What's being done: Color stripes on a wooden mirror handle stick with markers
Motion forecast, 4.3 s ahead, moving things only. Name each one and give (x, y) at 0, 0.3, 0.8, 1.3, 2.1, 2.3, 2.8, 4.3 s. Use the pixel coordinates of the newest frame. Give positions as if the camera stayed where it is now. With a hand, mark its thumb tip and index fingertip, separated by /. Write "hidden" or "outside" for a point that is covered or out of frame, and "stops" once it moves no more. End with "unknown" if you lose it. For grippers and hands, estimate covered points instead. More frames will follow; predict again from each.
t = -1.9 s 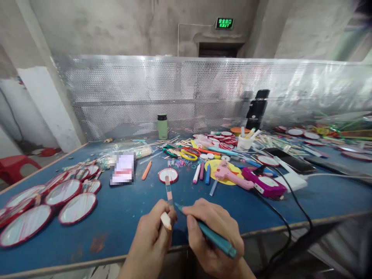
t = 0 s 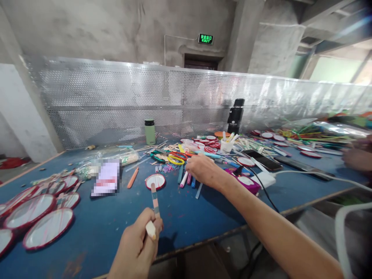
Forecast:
white marker with pink end: (184, 179) (183, 181) (194, 175) (186, 203) (178, 215) (178, 214) (180, 215) (176, 220)
right hand: (189, 168)/(192, 173) (182, 176)/(186, 178) (189, 175)/(191, 177) (177, 198)/(172, 196) (171, 210)/(166, 209) (173, 209)/(167, 208) (173, 209)/(168, 210) (171, 212)/(165, 213)

